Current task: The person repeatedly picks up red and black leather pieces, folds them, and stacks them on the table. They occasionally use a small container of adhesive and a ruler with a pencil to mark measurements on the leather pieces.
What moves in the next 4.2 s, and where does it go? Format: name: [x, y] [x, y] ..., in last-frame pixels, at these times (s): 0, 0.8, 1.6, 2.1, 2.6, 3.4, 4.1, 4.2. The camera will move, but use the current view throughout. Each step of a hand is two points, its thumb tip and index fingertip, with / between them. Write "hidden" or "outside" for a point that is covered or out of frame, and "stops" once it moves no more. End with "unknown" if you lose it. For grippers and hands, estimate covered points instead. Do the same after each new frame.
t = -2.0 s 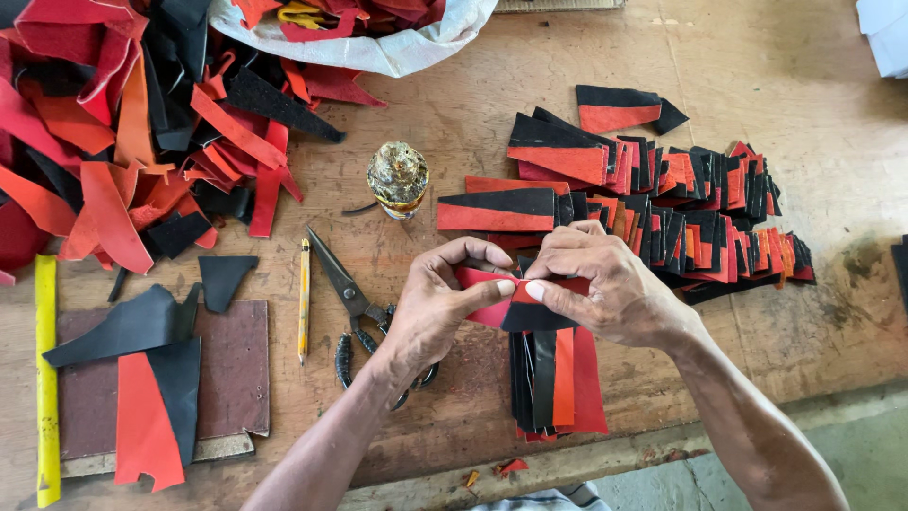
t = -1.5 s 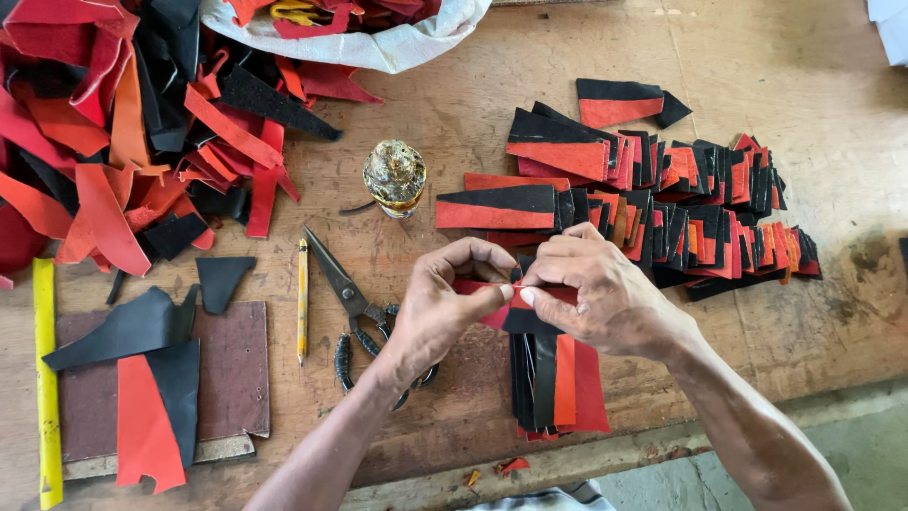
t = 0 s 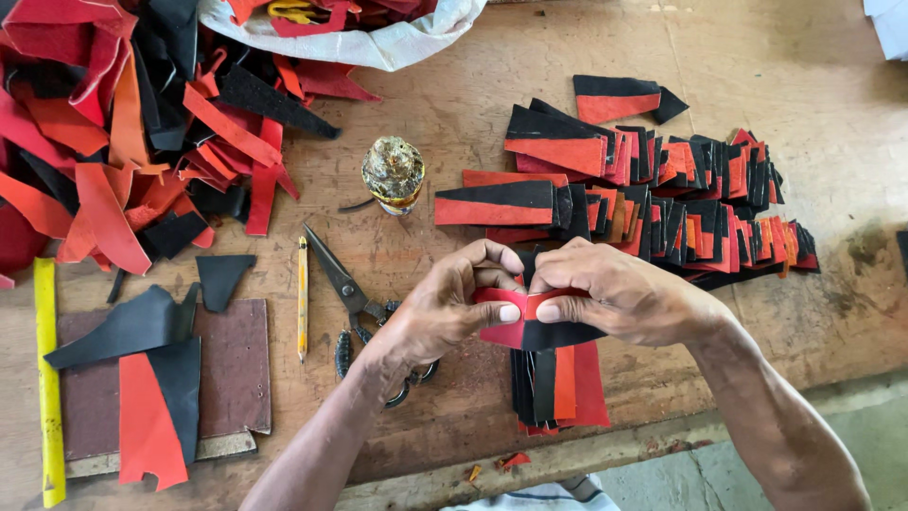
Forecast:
orange and black leather panel with pink-red tab: [542, 321] [544, 320] [538, 310] [540, 320] [535, 302] [567, 280] [572, 333] [567, 353]
left hand: [520, 314]/[521, 271] [524, 315]/[511, 282] [516, 303]/[512, 263] [523, 296]/[525, 296] [523, 297]/[522, 244] [508, 277]/[496, 217] [568, 294]/[561, 245] [579, 290]/[581, 246]
right hand: [539, 319]/[541, 305] [539, 319]/[543, 306] [535, 302]/[545, 302] [537, 305]/[543, 303] [539, 295]/[547, 288] [593, 282]/[584, 271] [616, 287]/[626, 271] [652, 246]/[665, 232]

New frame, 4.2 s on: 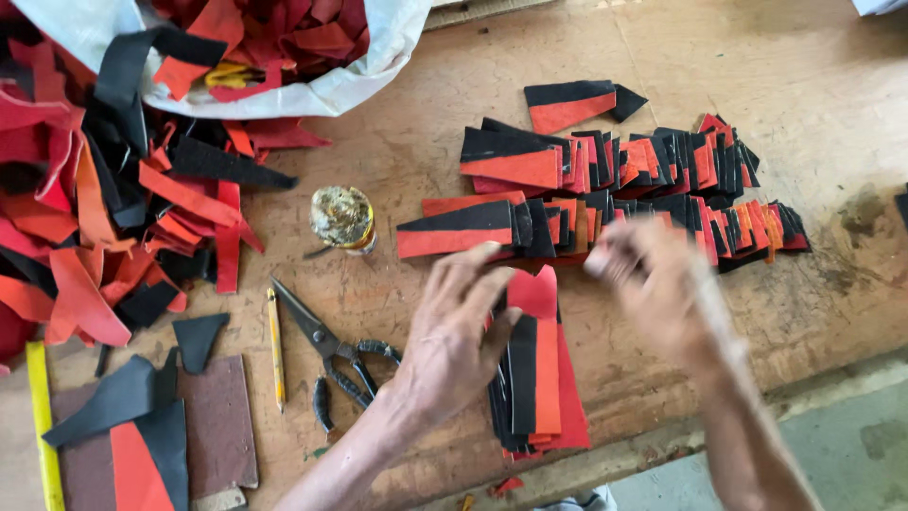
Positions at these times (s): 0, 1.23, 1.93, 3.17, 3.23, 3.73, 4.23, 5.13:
orange and black leather panel: [569, 106] [486, 353] [444, 365] [454, 373] [454, 373] [452, 373] [451, 368] [439, 358]
small black leather tab: [627, 102] [500, 360] [526, 325] [521, 329] [520, 329] [515, 329] [508, 320] [481, 289]
left hand: [515, 315]/[508, 272] [488, 367]/[505, 349] [447, 354]/[452, 347] [460, 354]/[470, 338] [459, 354]/[469, 338] [462, 350]/[471, 337] [459, 351]/[464, 334] [443, 335]/[445, 313]
right hand: [592, 256]/[605, 239] [488, 372]/[494, 363] [496, 326]/[491, 313] [479, 324]/[478, 310] [479, 324]/[478, 310] [478, 309]/[475, 307] [517, 266]/[469, 297] [489, 279]/[465, 274]

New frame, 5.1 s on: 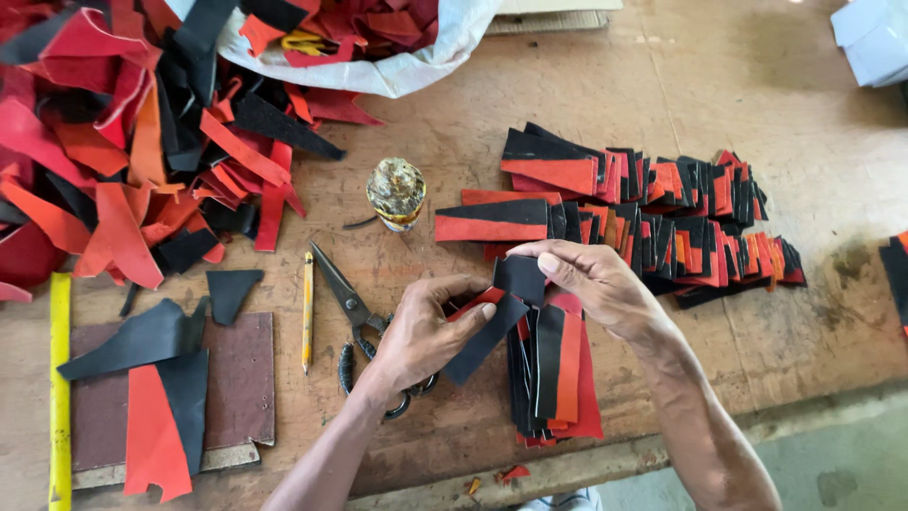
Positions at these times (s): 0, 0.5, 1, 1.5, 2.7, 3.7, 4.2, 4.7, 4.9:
orange and black leather panel: [480, 334] [455, 334] [455, 332] [459, 329] [426, 348] [426, 348] [426, 348] [426, 348] [449, 324]
small black leather tab: [521, 278] [526, 242] [499, 258] [499, 265] [459, 289] [465, 279] [465, 279] [465, 279] [456, 280]
small glass glue jar: [397, 219] [397, 219] [397, 219] [397, 219] [397, 219] [395, 190] [424, 238] [411, 229] [411, 229]
glue-crusted yellow jar lid: [396, 187] [396, 187] [396, 187] [396, 187] [396, 187] [408, 159] [488, 64] [427, 171] [427, 171]
left hand: [492, 310]/[493, 291] [479, 308]/[479, 298] [483, 307]/[488, 289] [485, 303]/[486, 289] [424, 270]/[422, 249] [422, 196]/[384, 127] [441, 276]/[444, 201] [395, 295]/[362, 261] [452, 353]/[432, 304]
right hand: [543, 264]/[515, 258] [525, 239]/[516, 209] [513, 254]/[513, 237] [513, 264]/[510, 243] [465, 277]/[454, 258] [382, 190]/[372, 132] [461, 88]/[464, 37] [492, 207]/[477, 186] [479, 284]/[442, 267]

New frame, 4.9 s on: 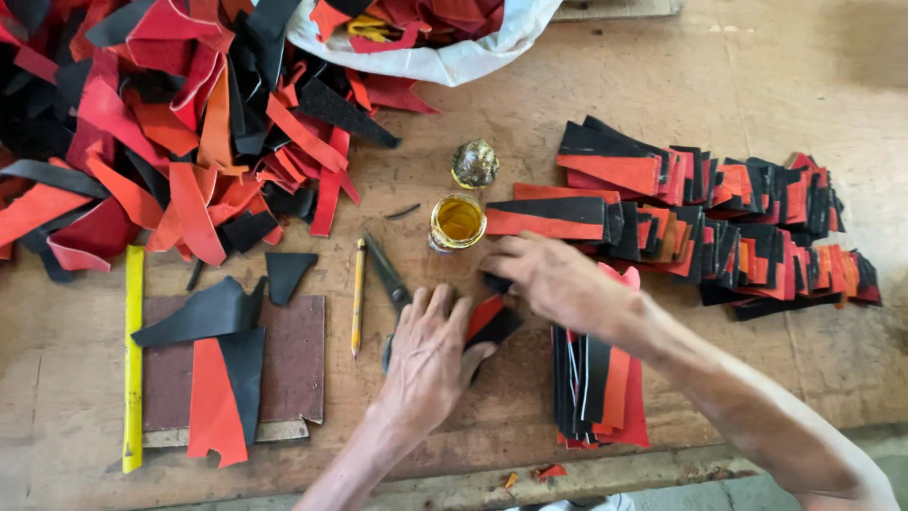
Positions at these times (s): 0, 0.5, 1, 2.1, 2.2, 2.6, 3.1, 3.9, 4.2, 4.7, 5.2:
orange and black leather panel: [490, 324] [471, 341] [474, 340] [461, 357] stops
small black leather tab: [498, 280] [519, 270] [494, 263] [455, 302] [452, 299] [447, 297] [439, 297] [433, 295] [431, 292] [430, 292] [467, 299]
left hand: [491, 353]/[473, 303] [478, 323]/[484, 279] [483, 317]/[486, 285] [451, 299]/[448, 284] [447, 298]/[442, 282] [444, 300]/[439, 274] [439, 300]/[428, 267] [429, 299]/[428, 277] [430, 297]/[426, 273] [431, 301]/[429, 277] [468, 309]/[466, 292]
right hand: [521, 284]/[484, 266] [524, 258]/[514, 251] [519, 258]/[517, 248] [488, 274]/[466, 223] [488, 270]/[462, 224] [485, 262]/[455, 221] [501, 327]/[484, 265] [497, 318]/[462, 280] [483, 356]/[438, 340] [467, 345]/[437, 302] [578, 324]/[570, 287]

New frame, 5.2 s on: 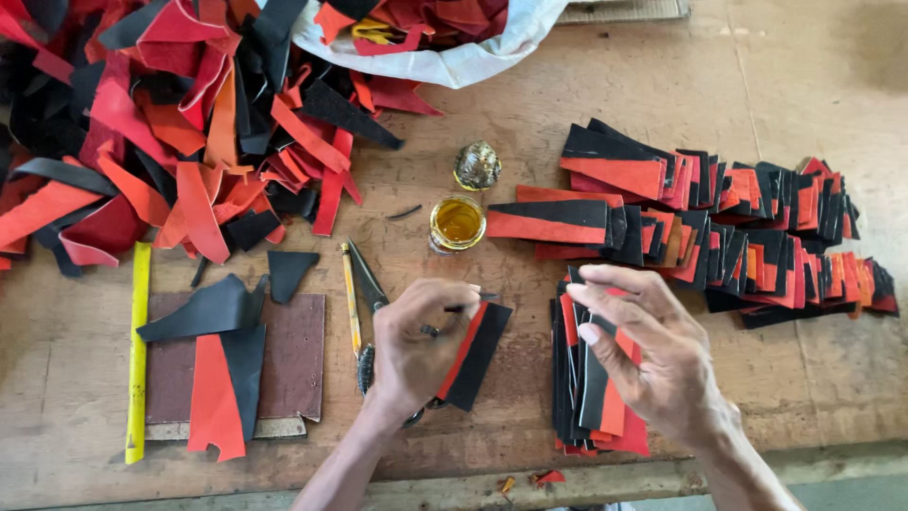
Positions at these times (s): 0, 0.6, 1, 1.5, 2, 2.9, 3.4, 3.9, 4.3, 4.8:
orange and black leather panel: [470, 355] [470, 355] [462, 364] [462, 367] [479, 369] [502, 363] [511, 145] [494, 133] stops
small black leather tab: [471, 301] [457, 296] [432, 288] [433, 284] [505, 322] [518, 342] [541, 113] [534, 117] stops
small glass glue jar: [455, 226] [455, 226] [455, 226] [455, 226] [455, 226] [455, 226] [455, 226] [455, 226] [451, 250] [460, 261]
glue-crusted yellow jar lid: [477, 166] [477, 166] [477, 166] [477, 166] [477, 166] [483, 160] [650, 128] [549, 198] [487, 223] [478, 229]
left hand: [473, 311]/[471, 294] [449, 291]/[442, 287] [419, 290]/[407, 288] [419, 289]/[408, 284] [490, 327]/[480, 325] [506, 351]/[509, 330] [531, 112]/[533, 89] [451, 222]/[460, 151] [491, 276]/[487, 236] [508, 269]/[481, 209]
right hand: [585, 329]/[577, 291] [515, 331]/[526, 263] [460, 350]/[482, 274] [487, 338]/[492, 258] [556, 300]/[578, 221] [484, 177]/[477, 142] [659, 153]/[668, 103] [572, 218]/[545, 174] [518, 233]/[473, 190] [498, 234]/[498, 212]

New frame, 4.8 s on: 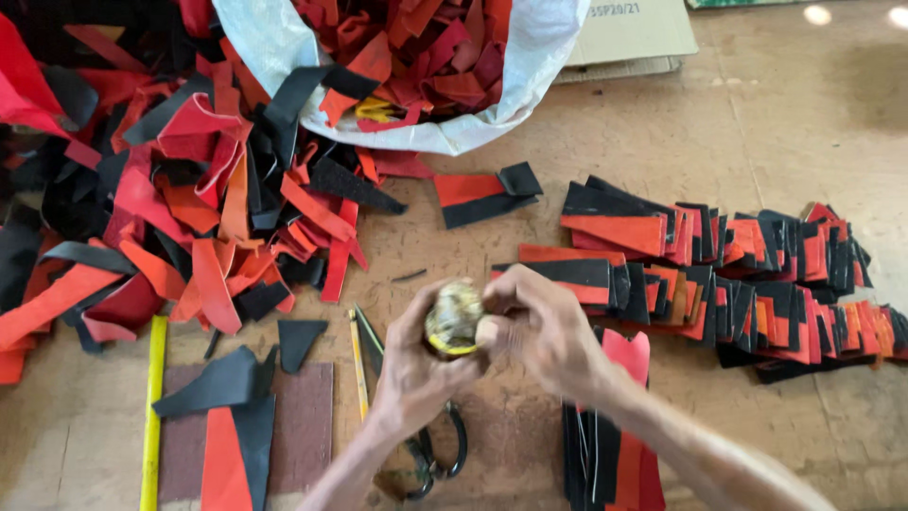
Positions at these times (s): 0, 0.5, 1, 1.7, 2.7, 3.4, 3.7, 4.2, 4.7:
small glass glue jar: [448, 338] [438, 344] [451, 382] [428, 352] [465, 340] stops
glue-crusted yellow jar lid: [455, 317] [437, 321] [445, 366] [435, 334] [464, 330] stops
red and black leather panel: [613, 220] [613, 220] [613, 220] [613, 220] [611, 225] [610, 227] [627, 217] [658, 224] [600, 363]
left hand: [491, 349]/[464, 289] [471, 344]/[429, 311] [486, 408]/[470, 331] [481, 351]/[436, 302] [418, 430]/[362, 373] [543, 429]/[545, 422] [636, 419]/[645, 409] [649, 364]/[660, 332] [624, 391]/[601, 332]
right hand: [474, 321]/[477, 294] [463, 353]/[457, 339] [477, 404]/[458, 371] [483, 369]/[484, 349] [639, 244]/[650, 215] [641, 248]/[646, 210] [659, 221]/[668, 213] [715, 238]/[708, 213] [644, 377]/[591, 327]

